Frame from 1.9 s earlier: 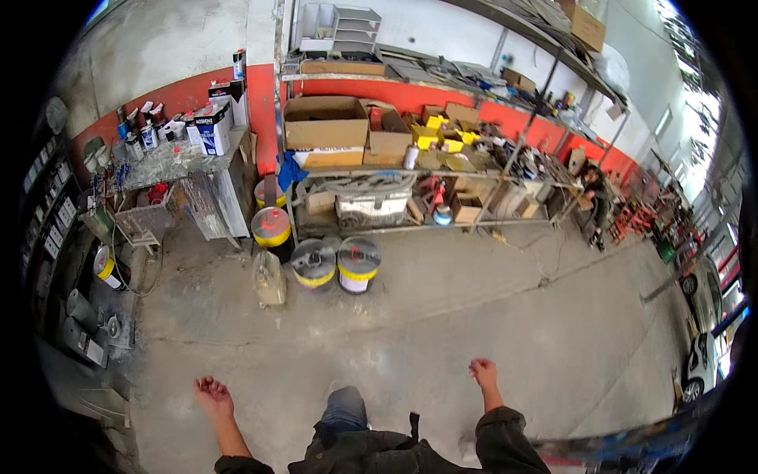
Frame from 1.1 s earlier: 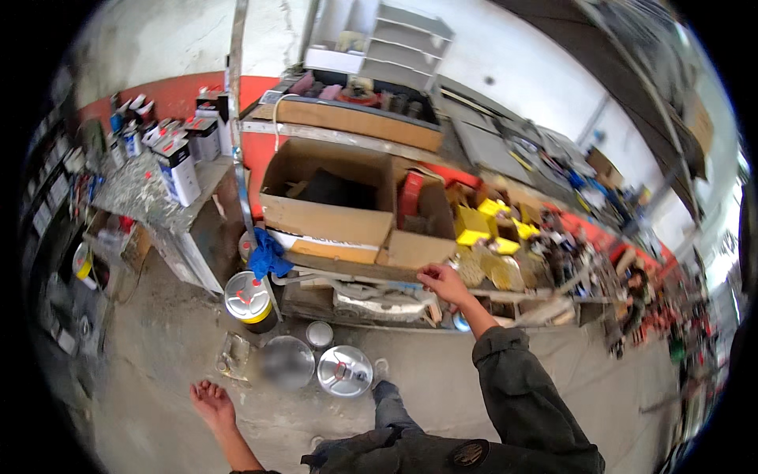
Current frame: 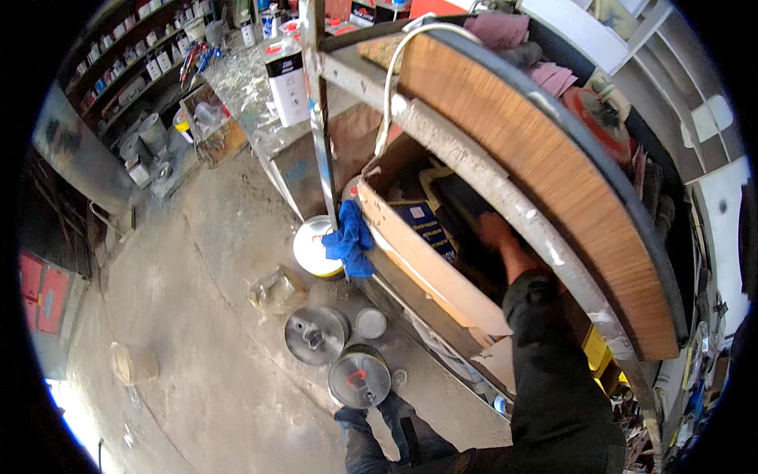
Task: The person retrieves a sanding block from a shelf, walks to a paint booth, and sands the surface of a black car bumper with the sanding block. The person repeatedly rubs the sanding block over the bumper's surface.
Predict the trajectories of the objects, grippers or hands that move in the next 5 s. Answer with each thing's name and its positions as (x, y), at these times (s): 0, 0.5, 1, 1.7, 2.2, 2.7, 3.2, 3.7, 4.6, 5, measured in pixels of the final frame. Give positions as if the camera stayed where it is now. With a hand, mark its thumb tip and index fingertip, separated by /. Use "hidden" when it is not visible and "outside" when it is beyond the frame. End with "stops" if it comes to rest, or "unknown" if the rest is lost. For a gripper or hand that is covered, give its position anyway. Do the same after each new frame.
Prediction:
black and yellow sandpaper sheet: (462, 204) (470, 203) (481, 208) (363, 383) (351, 376) (296, 379) (328, 394) (326, 396) (323, 406) outside
left hand: outside (237, 462)/(243, 466) (231, 450)/(238, 453) (266, 393)/(261, 374) (286, 377)/(279, 347) (277, 378)/(286, 366) (289, 383)/(303, 371) (285, 381)/(298, 369) (273, 421)/(248, 403) outside
right hand: (471, 229)/(481, 221) (507, 206)/(509, 201) (502, 219)/(507, 210) (499, 403)/(496, 347) (400, 357)/(402, 326) (326, 406)/(320, 370) (343, 393)/(347, 367) (356, 391)/(358, 379) (369, 402)/(376, 396) outside

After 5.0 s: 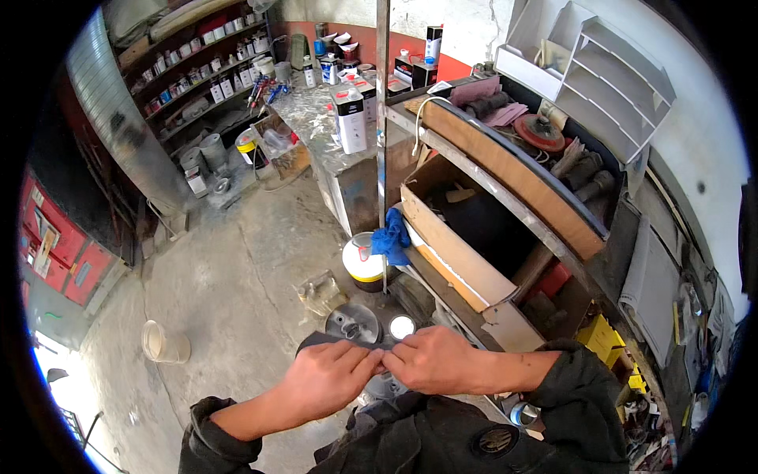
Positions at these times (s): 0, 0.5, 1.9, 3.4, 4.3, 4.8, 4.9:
black and yellow sandpaper sheet: (355, 347) (374, 400) (376, 393) (372, 406) (367, 323) (359, 305) (365, 303)
left hand: (369, 376)/(375, 354) (345, 424)/(356, 416) (365, 397)/(353, 390) (336, 406)/(331, 403) (352, 323)/(346, 325) (347, 321)/(337, 310) (349, 318)/(340, 310)
right hand: (402, 368)/(405, 362) (417, 416)/(419, 401) (397, 388)/(401, 378) (413, 404)/(416, 395) (390, 308)/(394, 280) (381, 322)/(380, 315) (373, 329)/(372, 322)

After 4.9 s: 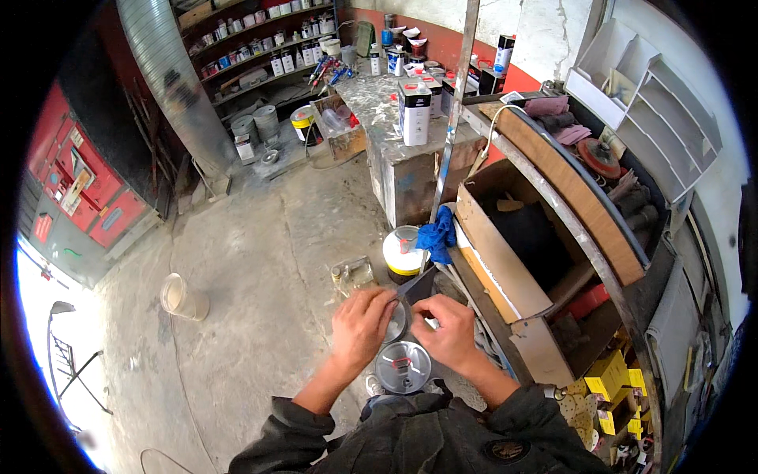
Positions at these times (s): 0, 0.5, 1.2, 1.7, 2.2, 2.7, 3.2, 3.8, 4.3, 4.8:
black and yellow sandpaper sheet: (415, 290) (402, 289) (434, 349) (443, 355) (434, 358) (437, 351) (437, 303) (455, 304) (475, 300) (503, 337)
black and yellow sandpaper half sheet: hidden hidden hidden hidden (370, 368) (371, 348) (369, 315) (382, 294) (377, 289) (412, 251)
left hand: (396, 302)/(390, 293) (406, 308)/(404, 298) (411, 318)/(413, 306) (408, 323)/(410, 311) (409, 319)/(404, 315) (406, 314)/(388, 313) (376, 269)/(371, 281) (358, 280)/(362, 290) (345, 276)/(347, 280) (370, 231)/(380, 238)
right hand: (417, 317)/(418, 310) (416, 305)/(419, 298) (420, 310)/(424, 306) (418, 314)/(421, 312) (418, 314)/(420, 310) (435, 321)/(444, 317) (444, 332)/(445, 307) (474, 297)/(467, 304) (500, 292)/(489, 298) (530, 332)/(521, 337)

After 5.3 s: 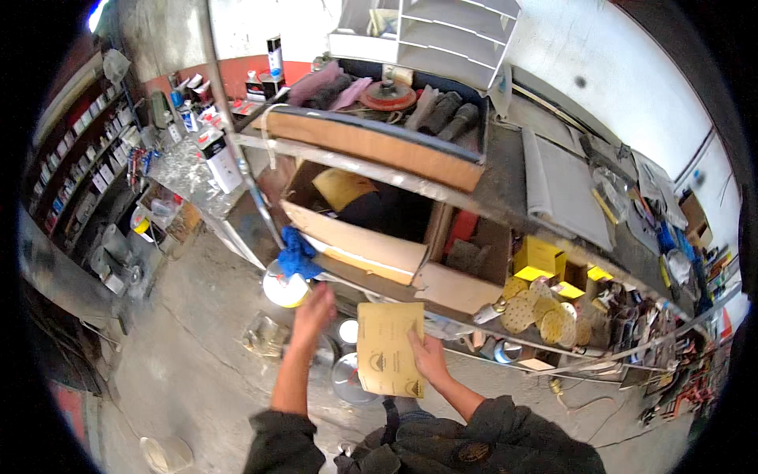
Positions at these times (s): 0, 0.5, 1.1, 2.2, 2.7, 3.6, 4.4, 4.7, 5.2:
black and yellow sandpaper sheet: (391, 348) outside outside hidden hidden hidden hidden hidden hidden
left hand: (329, 295)/(327, 289) outside unknown
right hand: (409, 334)/(406, 343) outside outside unknown

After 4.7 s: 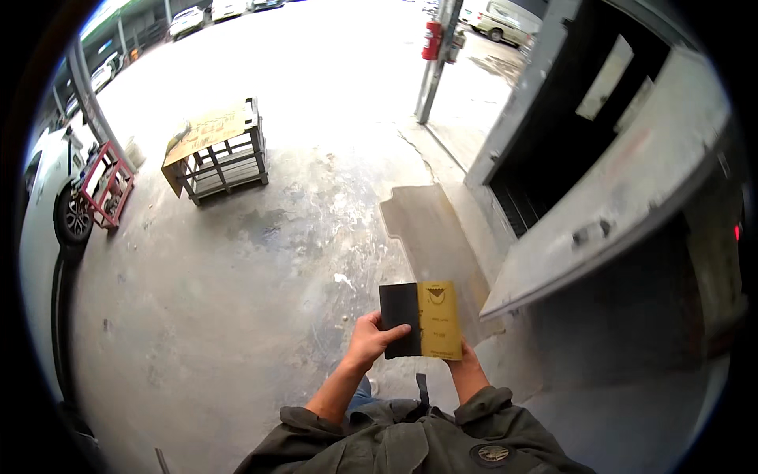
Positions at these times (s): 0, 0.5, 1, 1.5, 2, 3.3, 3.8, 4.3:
black and yellow sandpaper sheet: (420, 320) (432, 155) (458, 96) (492, 75) (509, 70) (539, 57) (552, 63) (563, 71)
left hand: (408, 328)/(406, 319) (431, 159)/(431, 158) (458, 99)/(458, 100) (488, 75)/(489, 77) (507, 69)/(508, 72) (537, 56)/(537, 57) (550, 63)/(551, 64) (562, 68)/(562, 70)
right hand: (432, 314)/(412, 313) (432, 143)/(431, 145) (461, 90)/(459, 92) (494, 71)/(493, 73) (511, 68)/(510, 69) (539, 55)/(539, 56) (552, 62)/(553, 63) (563, 70)/(563, 72)

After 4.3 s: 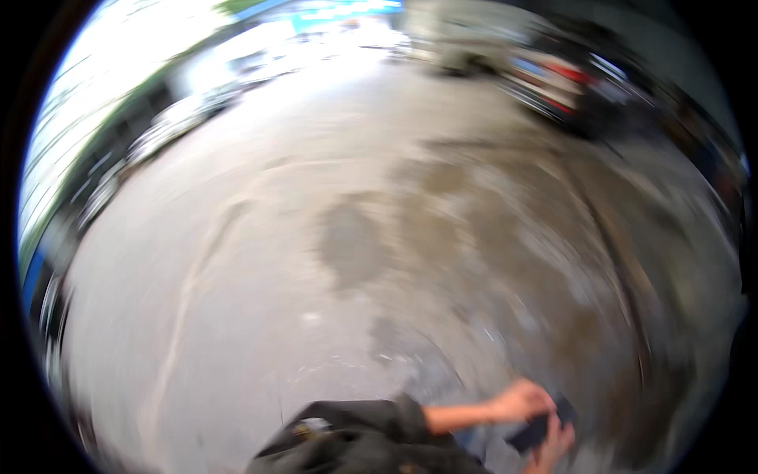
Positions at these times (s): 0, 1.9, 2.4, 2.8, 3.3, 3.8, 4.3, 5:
black and yellow sandpaper sheet: (541, 425) (740, 260) hidden hidden hidden hidden hidden hidden
left hand: (551, 408)/(550, 411) (741, 252)/(740, 255) unknown

